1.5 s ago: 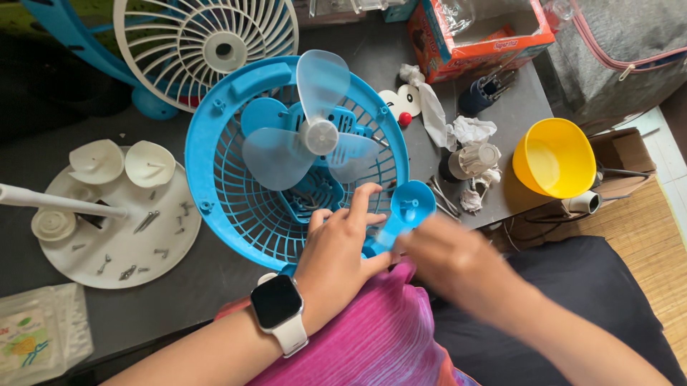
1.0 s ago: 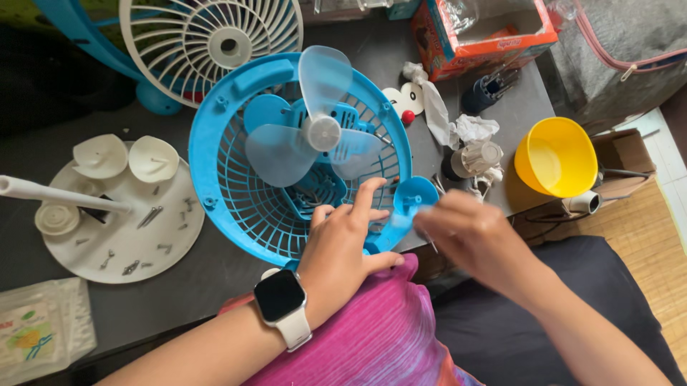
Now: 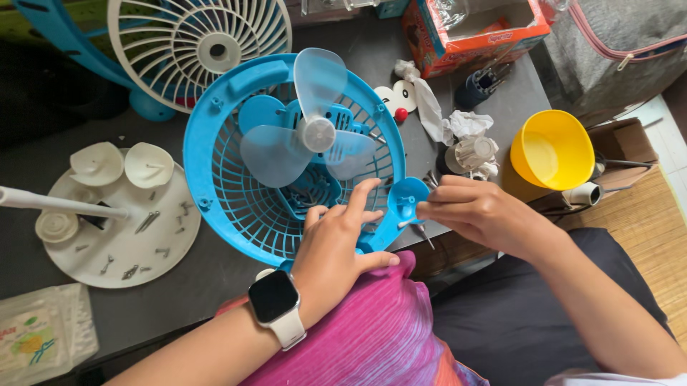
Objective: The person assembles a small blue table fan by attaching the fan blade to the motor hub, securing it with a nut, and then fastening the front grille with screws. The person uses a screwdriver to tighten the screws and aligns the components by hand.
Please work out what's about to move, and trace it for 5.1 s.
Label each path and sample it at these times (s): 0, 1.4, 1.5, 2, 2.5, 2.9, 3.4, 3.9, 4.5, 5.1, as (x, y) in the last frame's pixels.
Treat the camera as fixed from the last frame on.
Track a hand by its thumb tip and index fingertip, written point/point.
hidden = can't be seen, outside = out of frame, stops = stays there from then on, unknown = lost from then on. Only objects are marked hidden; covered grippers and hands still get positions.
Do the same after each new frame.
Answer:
blue fan rear grille housing: (295, 163) (295, 167) (292, 165) (297, 164) (291, 164) (293, 163) (276, 173) (279, 167) stops
cotton swab: (409, 222) (416, 210) (399, 209) (421, 221) (412, 188) (427, 216) (391, 236) (323, 256) (309, 267) (307, 266)
left hand: (397, 265)/(376, 184) (401, 263)/(376, 180) (397, 264)/(375, 181) (398, 265)/(374, 182) (393, 265)/(371, 182) (390, 255)/(369, 182) (273, 285)/(251, 249) (260, 297)/(242, 266) stops
right hand: (437, 233)/(412, 212) (433, 220)/(422, 205) (428, 227)/(416, 211) (447, 242)/(433, 228) (442, 204)/(425, 182) (448, 217)/(435, 204) (414, 240)/(407, 227) (362, 259)/(340, 245) (344, 272)/(310, 250) (340, 266)/(307, 256)

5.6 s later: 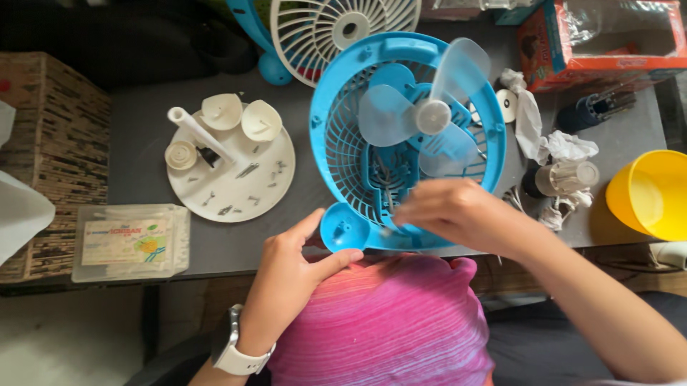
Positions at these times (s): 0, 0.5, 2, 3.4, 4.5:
blue fan rear grille housing: (407, 142) (401, 140) (396, 141) (396, 138) (390, 142)
cotton swab: (389, 229) (384, 221) (352, 227) hidden hidden
left hand: (357, 253)/(345, 224) (356, 251)/(346, 222) (352, 258)/(333, 231) (349, 260)/(330, 224) (348, 255)/(330, 221)
right hand: (415, 224)/(395, 216) (408, 223)/(392, 217) (390, 243)/(381, 229) (358, 233)/(350, 221) (343, 241)/(335, 227)

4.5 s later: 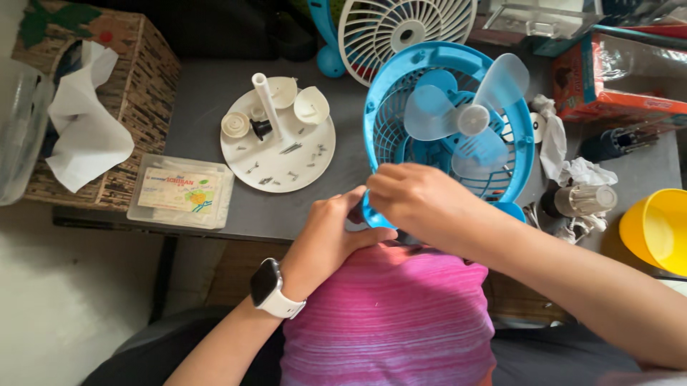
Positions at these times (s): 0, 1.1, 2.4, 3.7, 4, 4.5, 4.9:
blue fan rear grille housing: (449, 139) (451, 142) (448, 143) (442, 164) (442, 165) (442, 152) (474, 134)
cotton swab: hidden hidden hidden (516, 221) (521, 213) (502, 139) (435, 174)
left hand: (395, 235)/(380, 203) (396, 239)/(382, 209) (393, 235)/(382, 209) (375, 259)/(363, 201) (371, 259)/(359, 199) (379, 230)/(366, 182) (429, 189)/(422, 159)
right hand: (392, 221)/(387, 207) (400, 243)/(396, 235) (398, 251)/(378, 229) (568, 227)/(536, 208) (566, 224)/(540, 205) (514, 147)/(506, 147) (450, 166)/(444, 165)

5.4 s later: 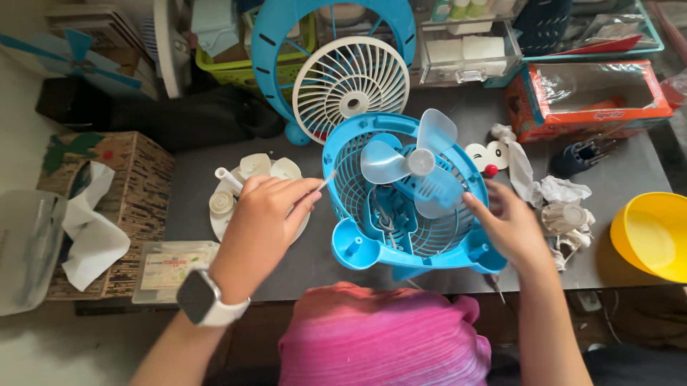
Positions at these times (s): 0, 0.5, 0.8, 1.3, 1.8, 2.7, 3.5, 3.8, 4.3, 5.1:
cotton swab: (326, 181) (334, 232) hidden hidden hidden hidden hidden hidden hidden hidden
left hand: (316, 199)/(318, 186) (310, 246)/(322, 233) (306, 235)/(305, 239) (315, 226)/(311, 226) (322, 228)/(318, 229) (310, 200)/(309, 202) (319, 204)/(318, 205) (316, 191)/(315, 193) (322, 173)/(321, 175) (329, 168)/(325, 170)
right hand: (466, 199)/(483, 178) (481, 216)/(498, 186) (483, 220)/(502, 190) (479, 218)/(500, 187) stops

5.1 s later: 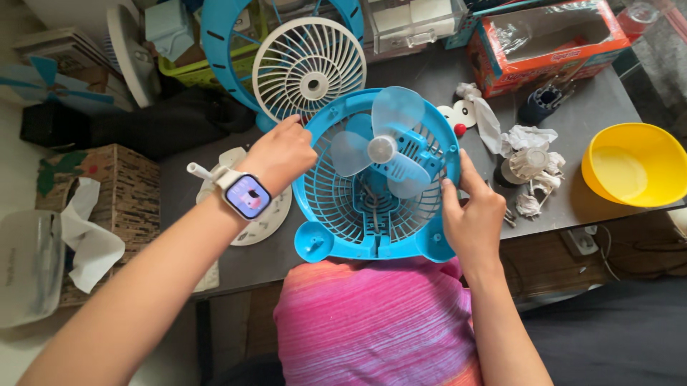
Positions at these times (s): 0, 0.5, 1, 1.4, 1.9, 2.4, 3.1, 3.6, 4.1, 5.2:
left hand: (297, 156)/(294, 159) (284, 150)/(283, 156) (307, 134)/(305, 135) (300, 123)/(302, 126) (288, 164)/(287, 166) (289, 160)/(290, 162) (313, 123)/(314, 127) (315, 122)/(314, 126) (321, 106)/(319, 108) (323, 127)/(323, 132)

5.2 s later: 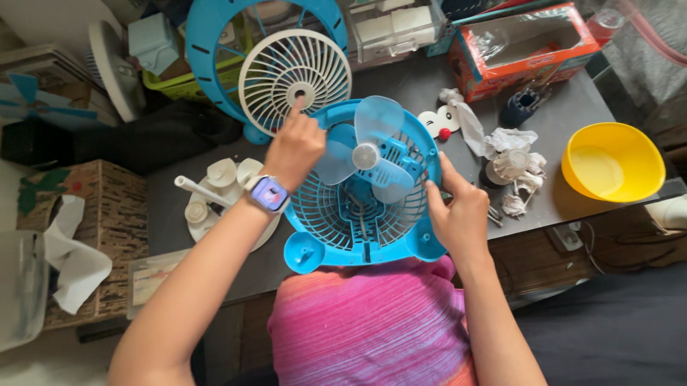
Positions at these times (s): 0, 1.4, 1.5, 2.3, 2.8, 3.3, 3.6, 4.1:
blue fan rear grille housing: (362, 184) (374, 174) (374, 174) (374, 174) (377, 174) (375, 178) (373, 180) (381, 181)
translucent fan blade with blue motor mount: (365, 158) (365, 158) (365, 158) (365, 158) (384, 139) (387, 146) (399, 126) (373, 184)
cotton swab: hidden (374, 138) (378, 133) (411, 85) (393, 125) (400, 120) (423, 91) (383, 156)
left hand: (313, 135)/(313, 140) (370, 140)/(370, 132) (369, 133)/(365, 121) (322, 122)/(307, 92) (332, 139)/(336, 106) (328, 135)/(327, 112) (305, 129)/(298, 111) (301, 133)/(304, 116)
right hand: (430, 184)/(442, 151) (371, 151)/(361, 140) (383, 142)/(375, 129) (419, 81)/(411, 89) (389, 178)/(404, 137) (392, 181)/(408, 131) (397, 169)/(423, 110) (389, 224)/(391, 162)

